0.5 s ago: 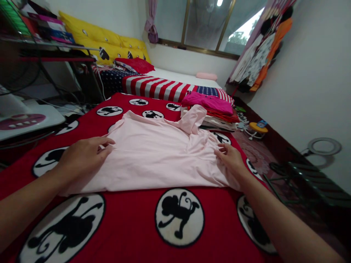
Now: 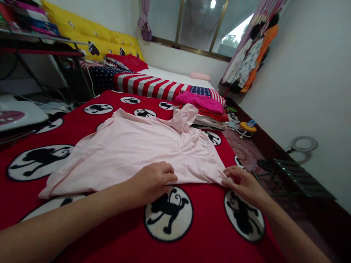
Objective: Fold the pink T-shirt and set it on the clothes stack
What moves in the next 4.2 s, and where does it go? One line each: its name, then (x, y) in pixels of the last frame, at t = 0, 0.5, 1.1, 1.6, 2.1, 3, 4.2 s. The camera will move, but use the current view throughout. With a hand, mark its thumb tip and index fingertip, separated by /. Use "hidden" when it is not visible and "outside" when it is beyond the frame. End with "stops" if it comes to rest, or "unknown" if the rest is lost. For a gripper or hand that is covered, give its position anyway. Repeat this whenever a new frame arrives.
light pink T-shirt: (147, 151) (148, 149) (141, 154) (142, 153) (139, 152) (156, 151) (155, 152)
left hand: (169, 185)/(176, 183) (176, 186)/(176, 186) (183, 139)/(182, 132) (180, 139)/(183, 133) (181, 137)/(184, 133) (111, 166)/(98, 170) (89, 149)/(91, 147)
right hand: (222, 179)/(225, 178) (227, 174)/(228, 174) (205, 146)/(206, 149) (205, 146)/(205, 144) (202, 137)/(202, 137) (188, 143)/(190, 136) unknown

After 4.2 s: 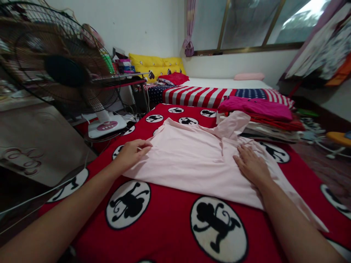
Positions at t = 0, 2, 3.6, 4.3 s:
light pink T-shirt: (199, 159) (189, 153) (199, 165) (199, 163)
left hand: (151, 149)/(151, 147) (225, 170)/(228, 155) (175, 127)/(177, 126) (156, 123)/(159, 124)

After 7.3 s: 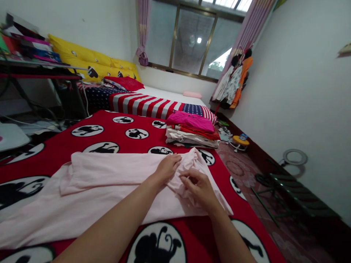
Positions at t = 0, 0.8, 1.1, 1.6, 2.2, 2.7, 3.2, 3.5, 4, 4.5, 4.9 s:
light pink T-shirt: (126, 186) (128, 187) (129, 187) (129, 187) (128, 188) (126, 188) (119, 187) stops
left hand: (180, 163)/(184, 160) (184, 165)/(186, 158) (186, 167)/(185, 158) (186, 167)/(186, 158) (190, 177)/(192, 166) (191, 179)/(192, 165) (194, 181)/(195, 174) (193, 193)/(194, 188) (194, 186)/(193, 185) (196, 191)/(198, 187) (188, 217)/(195, 198)
right hand: (183, 179)/(181, 181) (195, 149)/(194, 148) (197, 150)/(198, 150) (192, 156)/(197, 161) (196, 159)/(200, 160) (197, 160)/(199, 162) (203, 181)/(204, 182) (205, 192)/(205, 191) (211, 198)/(210, 196) (208, 203)/(206, 205) (206, 205)/(204, 200)

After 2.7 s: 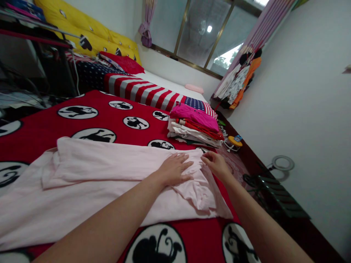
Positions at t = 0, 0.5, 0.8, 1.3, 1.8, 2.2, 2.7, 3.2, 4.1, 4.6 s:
light pink T-shirt: (122, 181) (115, 181) (116, 181) (114, 184) (114, 183) (115, 182) (115, 182) (114, 183) (116, 181) (119, 180)
left hand: (193, 178)/(194, 163) (198, 181)/(199, 174) (195, 194)/(196, 188) (201, 189)/(198, 187) (200, 193)/(201, 188) (191, 220)/(198, 199) (197, 225)/(191, 202) (190, 199)/(190, 196) (203, 208)/(190, 203) (194, 205)/(196, 161)
right hand: (200, 158)/(201, 161) (206, 181)/(206, 182) (208, 194)/(207, 192) (215, 201)/(214, 198) (212, 206)/(210, 207) (208, 207)/(205, 201) (204, 212)/(203, 200) (214, 201)/(209, 196) (223, 201)/(219, 197) (208, 176)/(208, 177)

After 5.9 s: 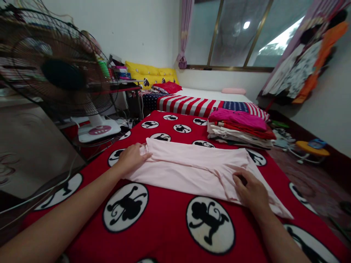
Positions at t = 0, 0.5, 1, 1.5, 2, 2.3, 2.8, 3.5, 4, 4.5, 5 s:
light pink T-shirt: (189, 169) (203, 169) (221, 174) (230, 173) (232, 173) (233, 171) (232, 176) (234, 179) (235, 179) (238, 185) (232, 178)
left hand: (151, 153)/(143, 148) (169, 153)/(165, 154) (183, 144)/(181, 144) (217, 171)/(222, 162) (220, 198)/(223, 190) (222, 189)/(223, 192) (231, 190)/(223, 191) (237, 181)/(232, 161) (239, 181)/(232, 162) unknown
right hand: (236, 176)/(235, 174) (198, 179)/(199, 166) (197, 162)/(194, 155) (254, 169)/(259, 165) (262, 177)/(266, 170) (268, 177)/(268, 173) (267, 185)/(268, 188) (241, 171)/(243, 159) (247, 153)/(241, 149) (263, 152)/(256, 152) (224, 151)/(222, 149)

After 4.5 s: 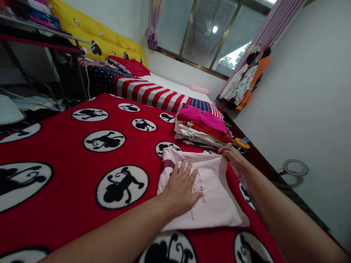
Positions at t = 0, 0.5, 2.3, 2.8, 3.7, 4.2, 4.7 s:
light pink T-shirt: (200, 189) (196, 189) (199, 188) (193, 187) (181, 186) stops
right hand: (223, 155)/(217, 155) (190, 156)/(188, 154) (171, 182)/(166, 180) unknown

